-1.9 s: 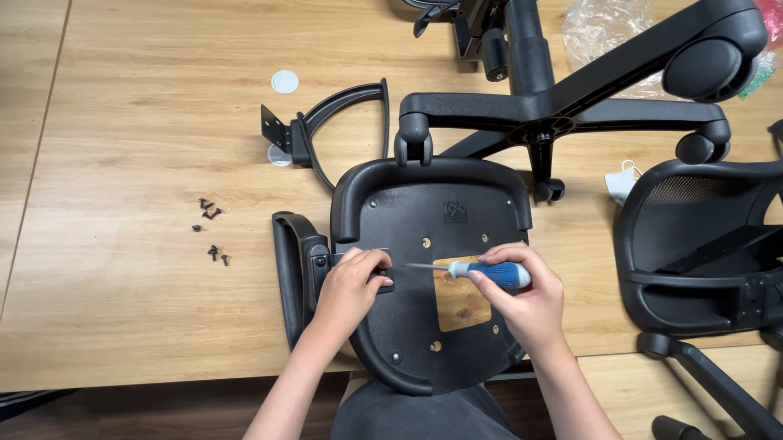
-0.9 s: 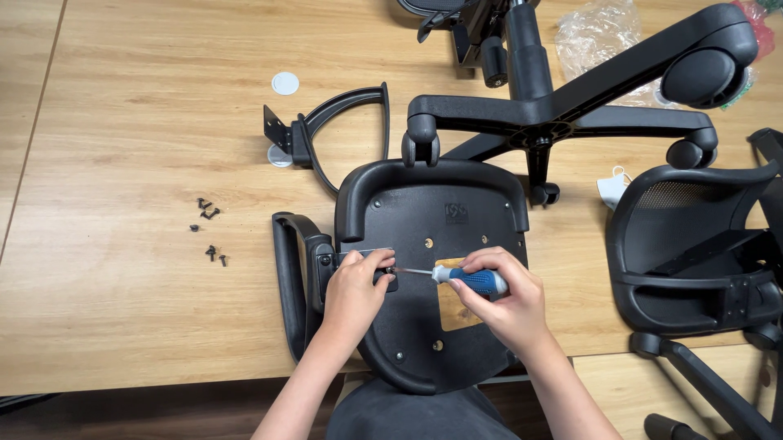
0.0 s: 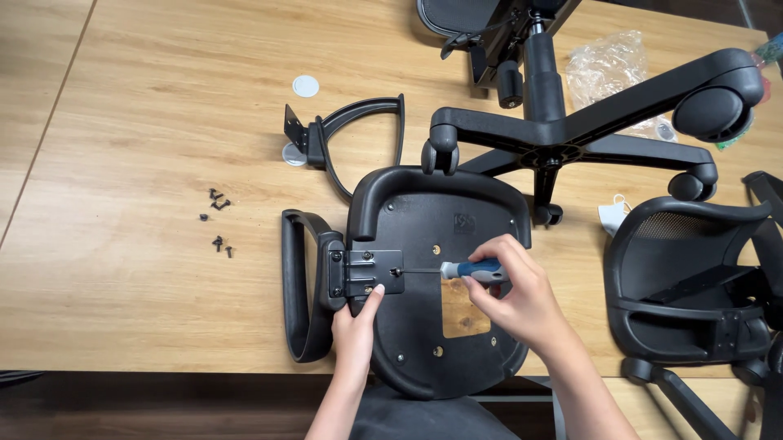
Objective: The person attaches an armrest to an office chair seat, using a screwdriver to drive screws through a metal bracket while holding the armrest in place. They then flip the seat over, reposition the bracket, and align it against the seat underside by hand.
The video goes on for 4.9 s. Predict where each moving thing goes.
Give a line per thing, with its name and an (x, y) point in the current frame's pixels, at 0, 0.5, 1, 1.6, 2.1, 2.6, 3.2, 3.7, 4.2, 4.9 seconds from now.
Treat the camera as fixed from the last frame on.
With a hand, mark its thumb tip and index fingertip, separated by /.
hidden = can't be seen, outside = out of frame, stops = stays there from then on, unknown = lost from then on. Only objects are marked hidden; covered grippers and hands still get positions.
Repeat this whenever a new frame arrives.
blue and white screwdriver: (462, 270) (471, 263) (477, 271) (509, 252) (503, 255) (476, 267) (464, 271) (456, 276) (452, 275) (448, 281)
left hand: (378, 289)/(373, 287) (376, 291)/(374, 292) (396, 292)/(380, 275) (377, 264)/(373, 251) (399, 273)/(400, 257) (397, 274)/(397, 253) (396, 277)/(396, 251) (397, 276)/(398, 254) (396, 279)/(400, 259) (403, 283)/(400, 271)
right hand: (463, 277)/(475, 259) (481, 270)/(490, 249) (488, 272)/(496, 259) (524, 257)/(535, 244) (516, 260)/(528, 247) (485, 276)/(497, 260) (466, 281)/(478, 262) (455, 284)/(469, 263) (453, 273)/(466, 261) (447, 281)/(465, 265)

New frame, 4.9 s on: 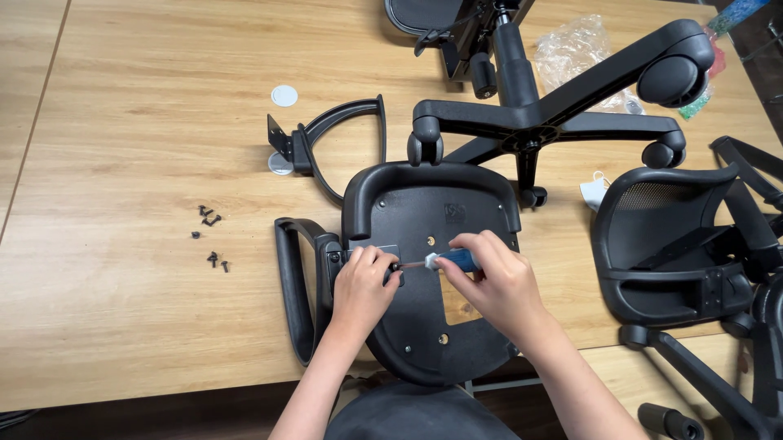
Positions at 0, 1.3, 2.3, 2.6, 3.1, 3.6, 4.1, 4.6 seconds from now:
blue and white screwdriver: (440, 262) (437, 258) (464, 259) (465, 262) (455, 248) (446, 239) (443, 240) (445, 228)
left hand: (398, 273)/(393, 262) (397, 274)/(400, 252) (435, 273)/(437, 247) (439, 272)/(440, 251) (449, 277)/(454, 244) (430, 257)/(437, 231) (430, 252)/(432, 228) (446, 259)/(442, 229)
right hand: (440, 261)/(456, 245) (434, 264)/(442, 245) (464, 276)/(462, 242) (456, 278)/(462, 240) (447, 252)/(452, 234) (445, 252)/(447, 231) (436, 253)/(452, 230) (434, 231)/(463, 221)

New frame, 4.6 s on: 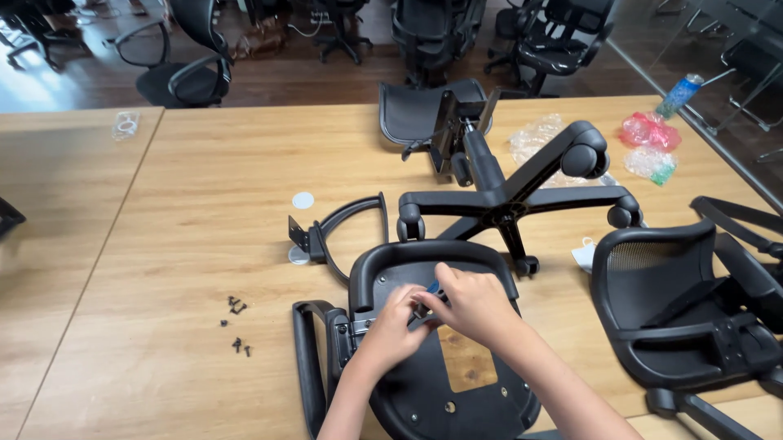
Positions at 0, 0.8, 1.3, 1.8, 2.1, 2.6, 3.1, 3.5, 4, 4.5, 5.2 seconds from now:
blue and white screwdriver: (431, 293) (426, 315) (431, 315) (424, 318) (420, 321) (424, 326) (423, 319) (416, 320) (415, 318) (425, 315) (411, 319)
left hand: (435, 322)/(429, 295) (415, 327)/(420, 310) (430, 333)/(421, 310) (421, 328)/(420, 308) (389, 341)/(378, 314) (370, 368)/(358, 374) (395, 374)/(386, 368) (388, 365)/(363, 373) (387, 364)/(367, 380) stops
right hand: (420, 297)/(445, 286) (421, 331)/(423, 306) (417, 321)/(436, 306) (419, 338)/(421, 309) (429, 329)/(424, 301) (433, 341)/(437, 316) (436, 334)/(442, 318) (436, 315)/(439, 305) (444, 317)/(427, 307) (438, 324)/(449, 320) (431, 317)/(437, 313)

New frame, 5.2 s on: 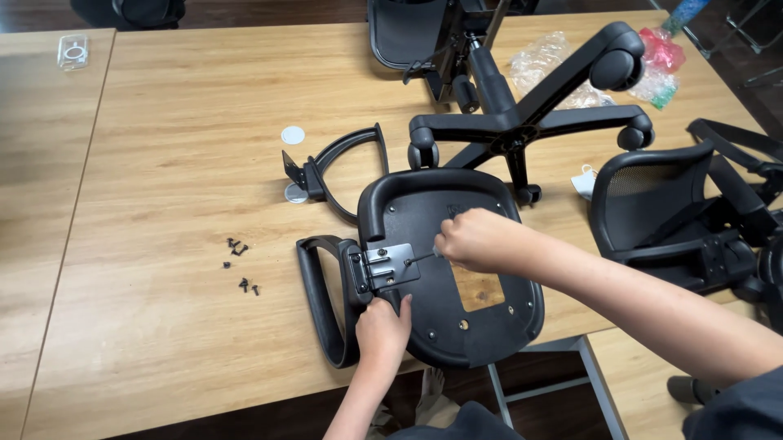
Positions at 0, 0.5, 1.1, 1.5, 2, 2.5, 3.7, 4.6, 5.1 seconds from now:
blue and white screwdriver: (437, 252) (446, 252) (406, 253) (316, 257) (344, 239) (453, 267) (461, 286) (439, 275) (434, 267)
small black screw: (256, 290) (256, 290) (256, 290) (273, 285) (315, 283) (384, 281) (405, 284) (401, 288) (396, 284)
left hand: (409, 296)/(387, 315) (411, 298)/(389, 316) (335, 280)/(334, 298) (281, 288)/(268, 284) (274, 282)/(273, 282) (382, 288)/(381, 276) (403, 288)/(400, 279) (389, 296)/(385, 288) (399, 298)/(395, 305)
right hand: (457, 249)/(463, 245) (451, 260)/(462, 246) (410, 268)/(429, 248) (312, 267)/(328, 257) (341, 249)/(356, 238) (463, 282)/(463, 265) (472, 297)/(474, 282) (442, 283)/(439, 257) (435, 268)/(441, 247)

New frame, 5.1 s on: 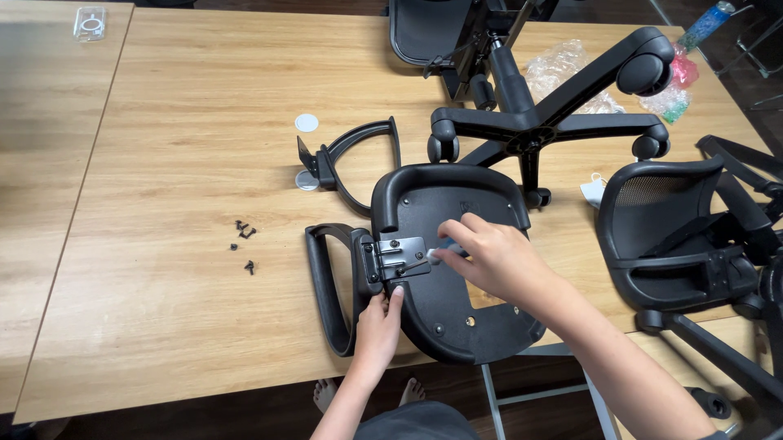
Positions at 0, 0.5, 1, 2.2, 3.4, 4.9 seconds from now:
left hand: (399, 288)/(394, 296) (413, 296)/(399, 299) (405, 300)/(382, 264) (408, 300)/(392, 271) (408, 303)/(372, 268) (407, 303)/(370, 267)
right hand: (439, 257)/(446, 236) (447, 266)/(442, 238) (451, 270)/(446, 239) (432, 271)/(443, 238) (443, 263)/(445, 245) (434, 263)/(447, 234)

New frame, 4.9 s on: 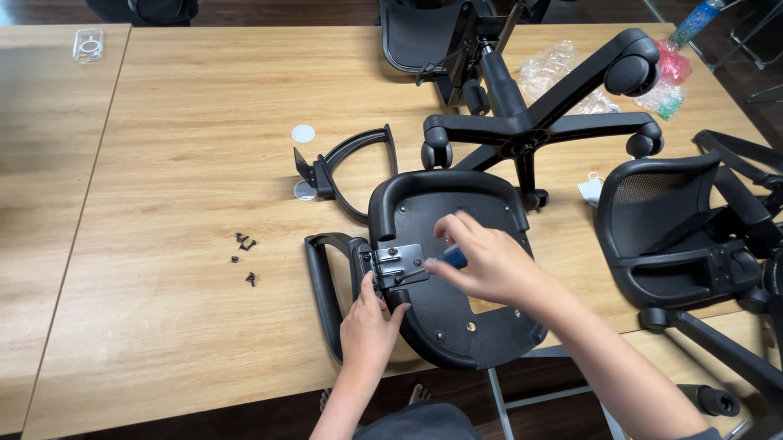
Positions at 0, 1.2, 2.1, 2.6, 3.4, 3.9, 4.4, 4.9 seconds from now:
left hand: (406, 307)/(368, 273) (431, 273)/(439, 249) (436, 280)/(434, 256) (436, 281)/(444, 257) (447, 287)/(438, 254) (433, 273)/(440, 253) (389, 306)/(372, 334) (419, 311)/(394, 321)
right hand: (428, 267)/(440, 237) (429, 258)/(443, 235) (432, 282)/(441, 250) (431, 271)/(449, 249) (436, 267)/(454, 249) (442, 274)/(445, 247) (448, 292)/(461, 275) (456, 281)/(457, 269)

